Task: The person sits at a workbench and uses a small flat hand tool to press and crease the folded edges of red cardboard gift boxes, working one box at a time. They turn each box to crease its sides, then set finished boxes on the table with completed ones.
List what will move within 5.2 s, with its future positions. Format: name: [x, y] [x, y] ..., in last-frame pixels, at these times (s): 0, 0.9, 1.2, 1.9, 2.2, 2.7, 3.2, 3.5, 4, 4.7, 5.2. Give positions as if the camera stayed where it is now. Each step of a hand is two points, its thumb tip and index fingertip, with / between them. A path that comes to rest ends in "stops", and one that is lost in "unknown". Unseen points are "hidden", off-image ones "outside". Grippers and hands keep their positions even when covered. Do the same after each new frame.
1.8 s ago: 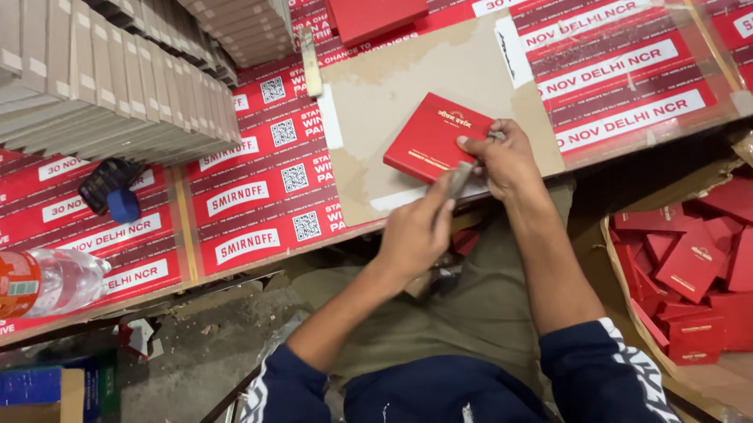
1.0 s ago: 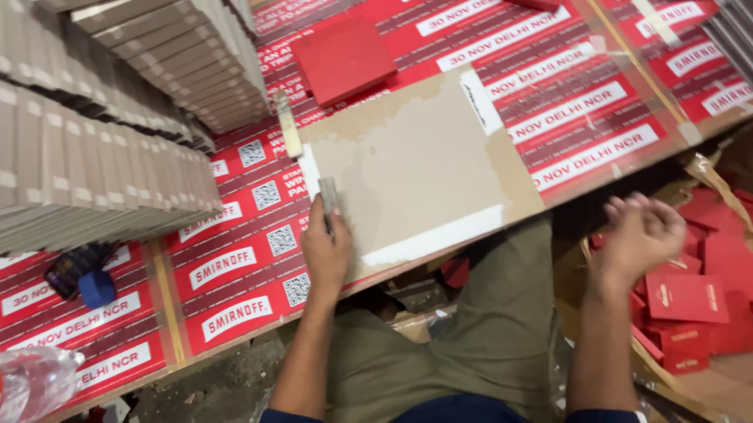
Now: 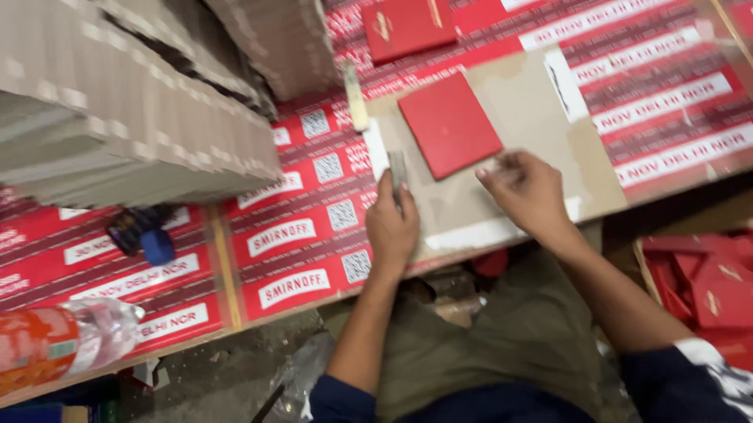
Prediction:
small flat grey creasing tool: [398, 172] [453, 166] [502, 142] [480, 200] [483, 154] [427, 232] [428, 140] [413, 134] [457, 184] [430, 126] [431, 187]
red gift box with gold lettering: [449, 125] [538, 185] [532, 184] [498, 202] [489, 205] [486, 202] [467, 150] [452, 135] [459, 128] [485, 142] [484, 142]
left hand: [403, 188]/[389, 171] [438, 179]/[448, 161] [476, 156]/[493, 137] [451, 217]/[469, 201] [459, 151]/[479, 147] [413, 232]/[426, 221] [418, 169]/[416, 155] [407, 161]/[402, 144] [449, 208]/[441, 196] [415, 140]/[416, 134] [418, 195]/[435, 181]
right hand: [480, 175]/[496, 167] [556, 188]/[571, 180] [545, 184]/[557, 189] [510, 198]/[525, 195] [489, 200]/[504, 181] [496, 190]/[504, 185] [483, 172]/[478, 161] [460, 145]/[456, 145] [472, 146]/[473, 143] [463, 230]/[473, 176] [459, 231]/[470, 178]

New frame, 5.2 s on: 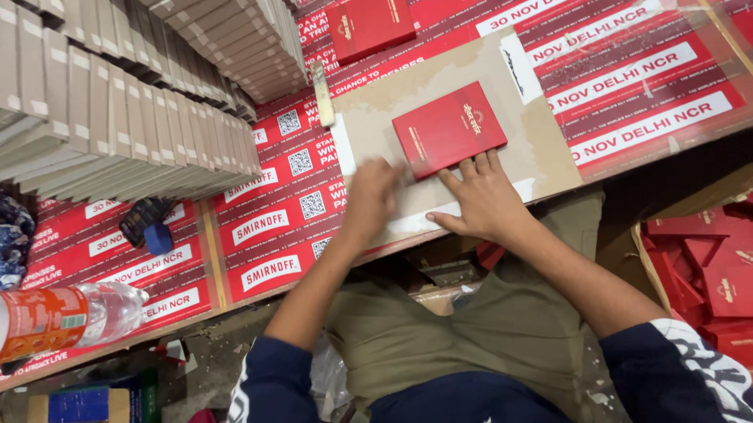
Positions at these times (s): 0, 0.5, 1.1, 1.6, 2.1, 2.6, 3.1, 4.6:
small flat grey creasing tool: [401, 175] [425, 139] [473, 114] [437, 123] [467, 160] [440, 140] [484, 217] [393, 157]
red gift box with gold lettering: [449, 129] [445, 134] [431, 139] [443, 167] [486, 168] [491, 168] [491, 165] [440, 137]
left hand: [390, 183]/[404, 170] [408, 161]/[419, 142] [462, 141]/[476, 116] [421, 136]/[426, 127] [454, 177]/[453, 163] [422, 152]/[431, 138] [454, 231]/[473, 215] [397, 167]/[392, 164]
right hand: [430, 217]/[440, 165] [426, 220]/[434, 168] [424, 229]/[431, 178] [461, 219]/[456, 198] [496, 170]/[531, 141] [501, 156]/[514, 143] [507, 148]/[513, 141] [443, 186]/[445, 138]

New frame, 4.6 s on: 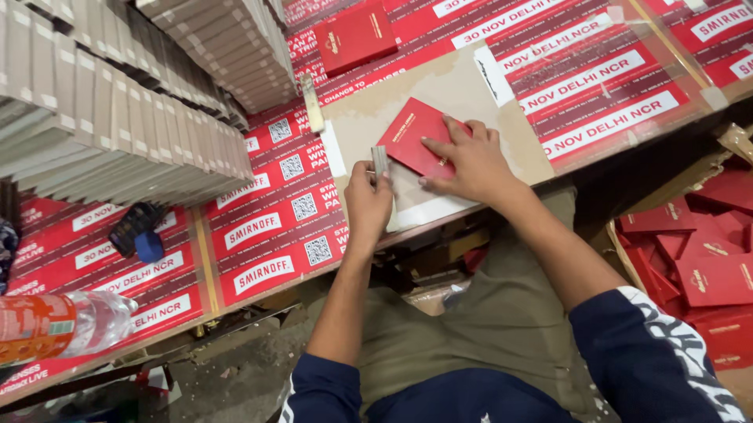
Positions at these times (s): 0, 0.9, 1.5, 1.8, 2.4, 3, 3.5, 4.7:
small flat grey creasing tool: [380, 162] [403, 128] [395, 150] [431, 126] [447, 125] [435, 84] [498, 104] [450, 81]
red gift box with gold lettering: [424, 141] [418, 211] [475, 141] [471, 139] [463, 143] [461, 138] [457, 139] [450, 129]
left hand: [384, 171]/[379, 168] [402, 138]/[400, 135] [397, 161]/[392, 156] [425, 140]/[423, 124] [428, 126]/[442, 114] [424, 120]/[435, 74] [488, 133]/[501, 102] [434, 79]/[447, 72]
right hand: [429, 187]/[428, 142] [427, 196]/[436, 176] [496, 126]/[501, 126] [493, 135]/[499, 129] [489, 137]/[495, 132] [474, 141]/[490, 127] [475, 136]/[482, 125] [435, 210]/[437, 164]

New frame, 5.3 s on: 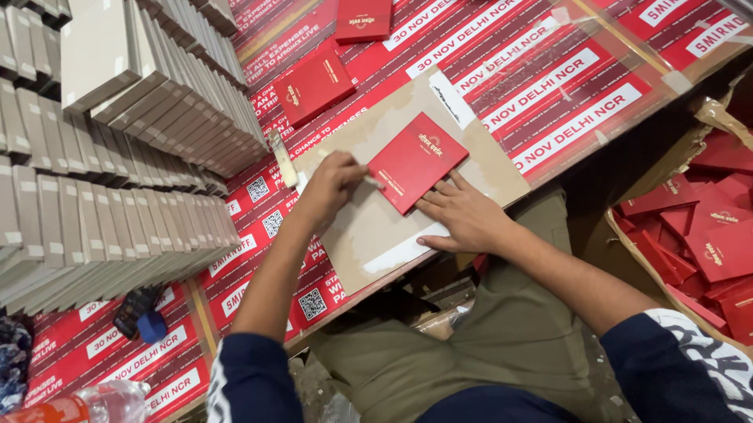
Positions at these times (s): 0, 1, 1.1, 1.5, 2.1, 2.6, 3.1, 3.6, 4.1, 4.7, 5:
small flat grey creasing tool: [373, 181] [455, 153] [471, 173] [339, 128] [442, 120] [420, 135] [393, 151] [426, 143] [456, 135] [397, 165] [409, 148]
red gift box with gold lettering: [418, 163] [405, 156] [409, 155] [445, 191] [407, 135] [411, 139] [394, 156] [402, 140] [404, 132] [425, 162] [417, 177]
left hand: [354, 188]/[367, 174] [445, 171]/[453, 151] [445, 185]/[457, 169] [339, 145]/[338, 139] [434, 151]/[438, 111] [408, 175]/[417, 134] [387, 176]/[384, 135] [326, 122]/[324, 76] [436, 180]/[455, 125] [400, 191]/[385, 162] [392, 173]/[392, 149]
right hand: [422, 240]/[419, 198] [420, 241]/[418, 198] [421, 241]/[422, 201] [455, 190]/[471, 165] [434, 161]/[443, 166] [424, 158]/[445, 170] [416, 172]/[424, 174] [418, 155]/[436, 165] [420, 167]/[436, 154] [442, 149]/[438, 142] [423, 187]/[424, 159]

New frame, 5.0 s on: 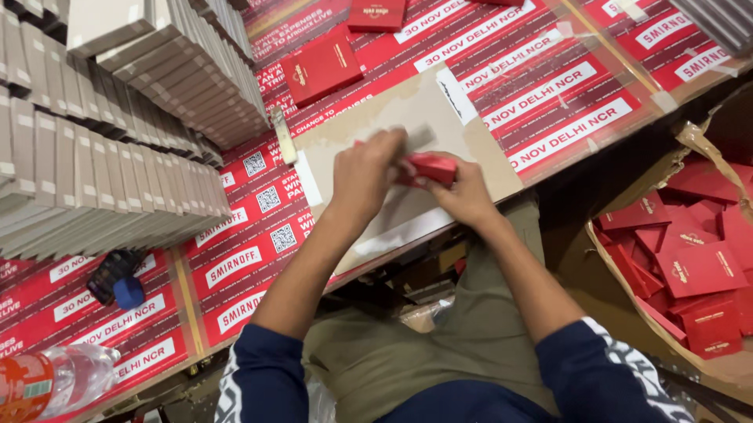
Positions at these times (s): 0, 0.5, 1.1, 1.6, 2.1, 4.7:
small flat grey creasing tool: [414, 140] [399, 138] [356, 134] [421, 182] [365, 150] [344, 174]
red gift box with gold lettering: [418, 170] [396, 157] [399, 179] [382, 171] [396, 182] [682, 231]
left hand: [394, 163]/[397, 139] [403, 171]/[400, 154] [382, 141]/[377, 144] [408, 197]/[410, 174] [361, 147]/[376, 162] [343, 180]/[336, 184]
right hand: [422, 181]/[426, 154] [419, 183]/[414, 166] [408, 222]/[404, 173] [409, 202]/[406, 199] [401, 194]/[396, 165] [640, 355]/[524, 308]

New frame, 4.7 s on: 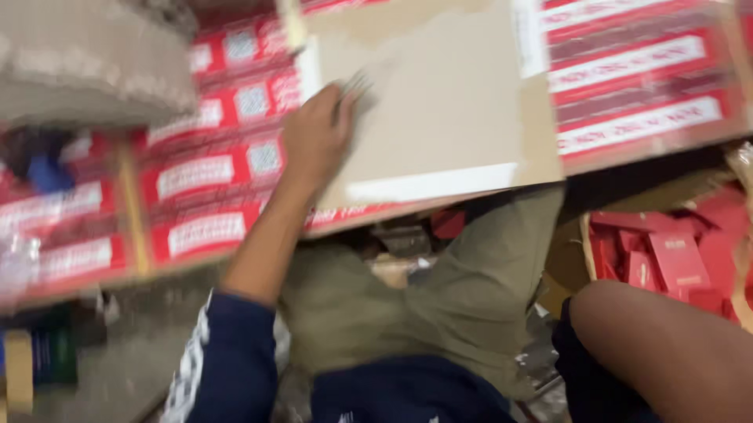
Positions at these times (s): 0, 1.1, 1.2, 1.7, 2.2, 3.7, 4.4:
small flat grey creasing tool: [354, 89] [357, 98] [363, 100] [352, 84] [349, 90] [413, 83] [380, 104]
red gift box with gold lettering: outside outside outside outside [409, 8] [434, 118] [422, 113]
left hand: [351, 97]/[341, 100] [353, 106]/[344, 102] [356, 105]/[346, 105] [350, 92]/[337, 97] [347, 99]/[335, 106] [391, 92]/[411, 81] [370, 131]/[377, 105]
right hand: outside outside/[638, 374] [584, 372]/[572, 164] outside [418, 68]/outside [452, 127]/[455, 119] [432, 134]/[438, 124]

